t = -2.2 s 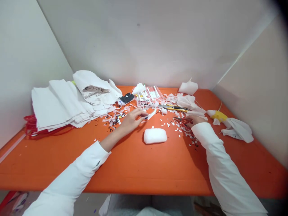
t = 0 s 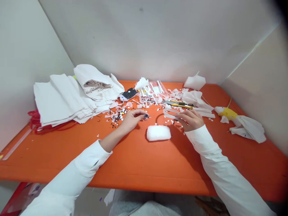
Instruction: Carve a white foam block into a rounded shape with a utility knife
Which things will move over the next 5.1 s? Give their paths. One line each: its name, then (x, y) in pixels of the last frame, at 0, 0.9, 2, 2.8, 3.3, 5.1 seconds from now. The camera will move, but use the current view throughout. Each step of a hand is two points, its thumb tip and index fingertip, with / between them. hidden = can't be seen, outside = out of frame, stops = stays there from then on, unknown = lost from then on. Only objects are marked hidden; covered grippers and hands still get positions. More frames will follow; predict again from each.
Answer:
white foam block: (158, 133) (158, 133) (158, 133) (158, 133) (158, 133) (150, 118)
yellow utility knife: (180, 105) (180, 105) (180, 105) (180, 105) (180, 105) (179, 97)
thin roll of tape: (171, 114) (167, 116) (171, 113) (177, 113) (178, 116) (178, 116)
left hand: (147, 116)/(148, 116) (134, 112)/(136, 113) (139, 119)/(139, 120) (126, 110)/(131, 109) (146, 124)/(146, 118) (149, 122)/(147, 115)
right hand: (178, 116)/(175, 116) (175, 118)/(173, 119) (178, 116)/(177, 117) (180, 115)/(181, 115) (161, 138)/(160, 121) (182, 90)/(181, 87)

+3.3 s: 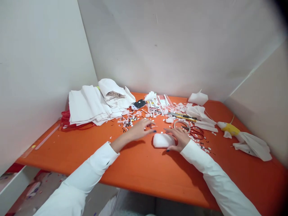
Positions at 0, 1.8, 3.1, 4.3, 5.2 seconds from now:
white foam block: (164, 141) (157, 126) (163, 139) (157, 134) (155, 132)
yellow utility knife: (184, 117) (184, 109) (172, 131) (181, 128) (171, 132)
left hand: (154, 131)/(154, 126) (156, 129)/(155, 123) (152, 130)/(160, 128) (158, 137)/(155, 130) (160, 138)/(156, 129)
right hand: (166, 145)/(166, 130) (186, 104)/(186, 101) (166, 138)/(167, 132) (183, 124)/(176, 127) (178, 133)/(170, 130)

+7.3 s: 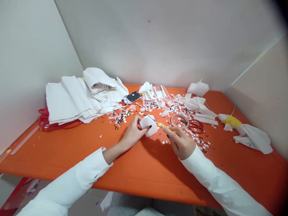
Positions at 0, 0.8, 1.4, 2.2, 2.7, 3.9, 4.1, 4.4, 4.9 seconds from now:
white foam block: (149, 125) (148, 118) (152, 123) (158, 133) (159, 126) (146, 126) stops
yellow utility knife: (162, 127) (174, 117) (179, 119) (176, 119) (174, 121) (162, 130) stops
left hand: (149, 127)/(142, 123) (143, 125)/(145, 122) (148, 128)/(143, 120) (156, 134)/(154, 125) (156, 123)/(156, 119) (144, 120)/(149, 123) (142, 119)/(147, 122) (142, 119)/(147, 124) (146, 118)/(148, 126)
right hand: (173, 136)/(163, 127) (180, 133)/(178, 120) (180, 127)/(182, 115) (168, 131)/(179, 116) (170, 130)/(177, 118) (170, 137)/(163, 128) stops

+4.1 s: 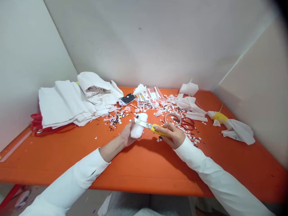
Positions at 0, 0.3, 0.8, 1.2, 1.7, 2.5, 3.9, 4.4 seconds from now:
white foam block: (139, 126) (138, 127) (139, 125) (138, 126) (137, 126) (139, 129) (135, 135) (137, 133)
yellow utility knife: (153, 128) (154, 128) (155, 128) (155, 128) (155, 128) (156, 127) (156, 130) (166, 122)
left hand: (136, 119)/(141, 122) (136, 120)/(141, 124) (139, 118)/(142, 125) (140, 119)/(144, 127) (138, 119)/(141, 125) (141, 121)/(142, 126) (138, 126)/(140, 128) (135, 130)/(143, 129)
right hand: (162, 135)/(155, 128) (162, 135)/(155, 128) (162, 135)/(156, 127) (162, 135)/(156, 127) (163, 135)/(157, 127) (164, 134)/(157, 127) (164, 137)/(157, 130) (169, 129)/(165, 119)

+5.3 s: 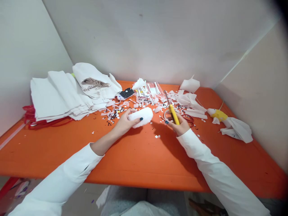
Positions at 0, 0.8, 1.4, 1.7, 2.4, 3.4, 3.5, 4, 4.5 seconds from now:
white foam block: (141, 117) (148, 122) (140, 114) (139, 114) (141, 114) (141, 114) (141, 115) (139, 113) (142, 118)
yellow utility knife: (173, 110) (164, 119) (155, 128) (155, 128) (154, 128) (155, 124) (152, 123) (156, 123) (156, 121)
left hand: (143, 120)/(139, 115) (147, 121)/(144, 116) (139, 116)/(142, 121) (137, 119)/(142, 122) (141, 117)/(143, 123) (141, 116)/(141, 123) (141, 117)/(140, 123) (139, 114)/(140, 121) (142, 117)/(144, 123)

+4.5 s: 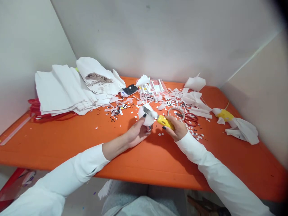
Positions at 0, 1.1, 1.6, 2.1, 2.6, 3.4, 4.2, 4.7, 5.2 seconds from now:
white foam block: (147, 115) (149, 116) (157, 119) (152, 127) (143, 124) (143, 124) (143, 124) (143, 123) (148, 119)
yellow utility knife: (160, 119) (173, 109) (188, 105) (171, 112) (161, 124) (159, 124) (161, 122) (162, 124) (175, 112)
left hand: (146, 114)/(148, 120) (152, 125)/(151, 123) (155, 128)/(154, 121) (157, 131)/(155, 123) (145, 115)/(147, 118) (145, 114)/(146, 121) (146, 113)/(146, 121) (144, 113)/(145, 116) (150, 123)/(148, 115)
right hand: (165, 126)/(164, 119) (166, 123)/(170, 120) (178, 114)/(184, 110) (163, 126)/(165, 120) (164, 132)/(162, 125) (163, 130)/(160, 124) (164, 131)/(161, 122) (166, 130)/(163, 124) (175, 119)/(171, 118)

